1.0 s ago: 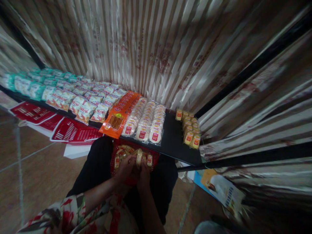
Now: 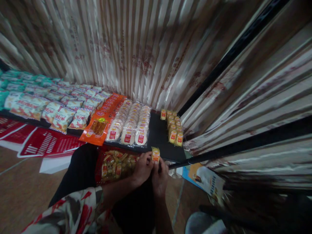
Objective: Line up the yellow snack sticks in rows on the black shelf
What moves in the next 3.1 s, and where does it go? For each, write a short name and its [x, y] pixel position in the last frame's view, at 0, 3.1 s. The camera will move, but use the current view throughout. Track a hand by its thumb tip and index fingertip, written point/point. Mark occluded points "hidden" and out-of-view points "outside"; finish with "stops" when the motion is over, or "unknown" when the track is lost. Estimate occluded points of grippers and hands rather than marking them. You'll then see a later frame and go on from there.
yellow snack packet with red label: [156, 155] [180, 146]

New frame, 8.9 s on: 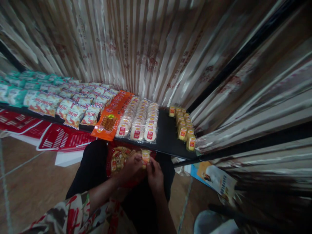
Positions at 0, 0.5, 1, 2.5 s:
yellow snack packet with red label: [146, 158] [172, 148] [181, 140] [184, 140]
left hand: [147, 162]/[145, 159] [170, 153]/[170, 149] [178, 144]/[178, 141] [183, 142]/[181, 141]
right hand: [149, 163]/[148, 158] [175, 153]/[176, 153] [184, 148]/[184, 144] [189, 145]/[192, 140]

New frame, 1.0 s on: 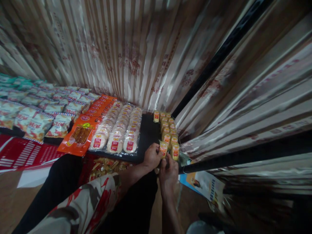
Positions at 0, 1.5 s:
right hand: [165, 159]/[166, 153] [171, 153]/[175, 147]

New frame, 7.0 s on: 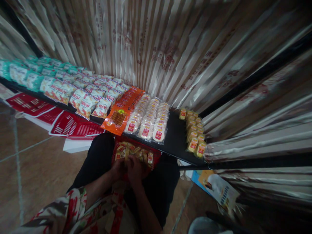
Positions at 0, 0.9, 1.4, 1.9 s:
yellow snack packet with red label: [127, 155] [130, 155] [141, 156] [168, 156]
left hand: [128, 161]/[130, 159] [130, 159]/[129, 159] [137, 159]/[136, 158] [164, 158]/[165, 156]
right hand: [129, 160]/[127, 157] [133, 160]/[132, 158] [143, 161]/[142, 157] [166, 163]/[169, 157]

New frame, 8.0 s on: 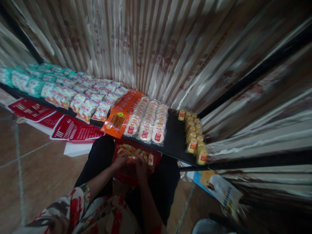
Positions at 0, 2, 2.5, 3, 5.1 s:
yellow snack packet with red label: hidden [132, 156] [138, 156] [147, 156] [183, 120]
right hand: [137, 158]/[135, 156] [135, 163]/[135, 163] [141, 163]/[142, 159] [153, 165]/[151, 161] [175, 129]/[181, 124]

